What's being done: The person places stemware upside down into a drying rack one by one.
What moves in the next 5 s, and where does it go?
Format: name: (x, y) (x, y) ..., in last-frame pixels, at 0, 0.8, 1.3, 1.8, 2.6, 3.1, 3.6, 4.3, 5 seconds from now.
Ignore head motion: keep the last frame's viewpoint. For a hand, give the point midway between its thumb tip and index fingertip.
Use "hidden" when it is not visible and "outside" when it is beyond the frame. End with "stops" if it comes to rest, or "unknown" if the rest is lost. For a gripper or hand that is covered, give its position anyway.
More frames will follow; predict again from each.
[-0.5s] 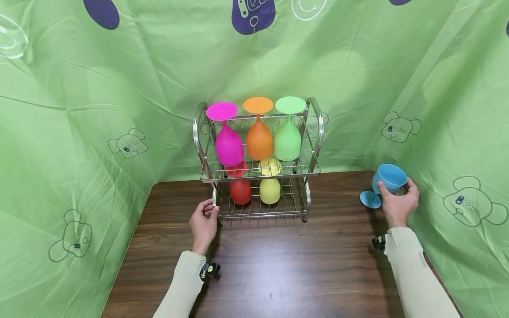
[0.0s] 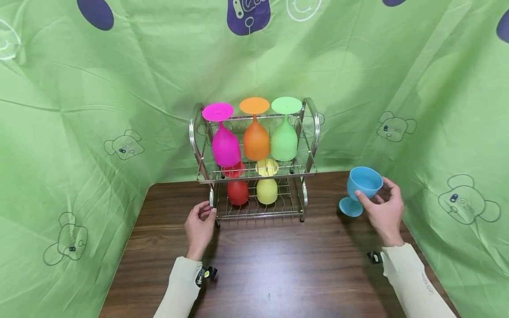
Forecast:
blue plastic wine glass: (361, 188) (291, 232) (266, 247) (265, 248) (269, 227) (280, 229) (283, 230) (282, 224) (290, 208)
left hand: (209, 207) (262, 239) (265, 245) (263, 246) (246, 235) (252, 239) (257, 239) (239, 228) (210, 215)
right hand: (371, 186) (291, 232) (265, 248) (263, 249) (282, 239) (285, 234) (285, 233) (284, 228) (290, 209)

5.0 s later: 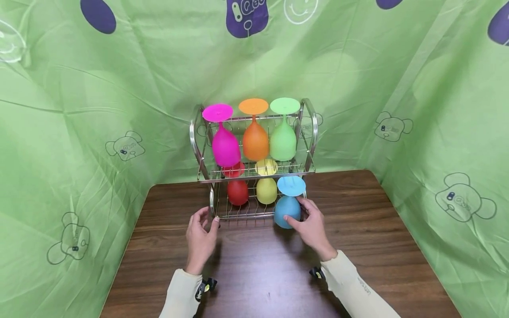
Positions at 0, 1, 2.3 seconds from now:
blue plastic wine glass: (289, 207) (284, 190) (282, 182)
right hand: (289, 209) (286, 193) (284, 183)

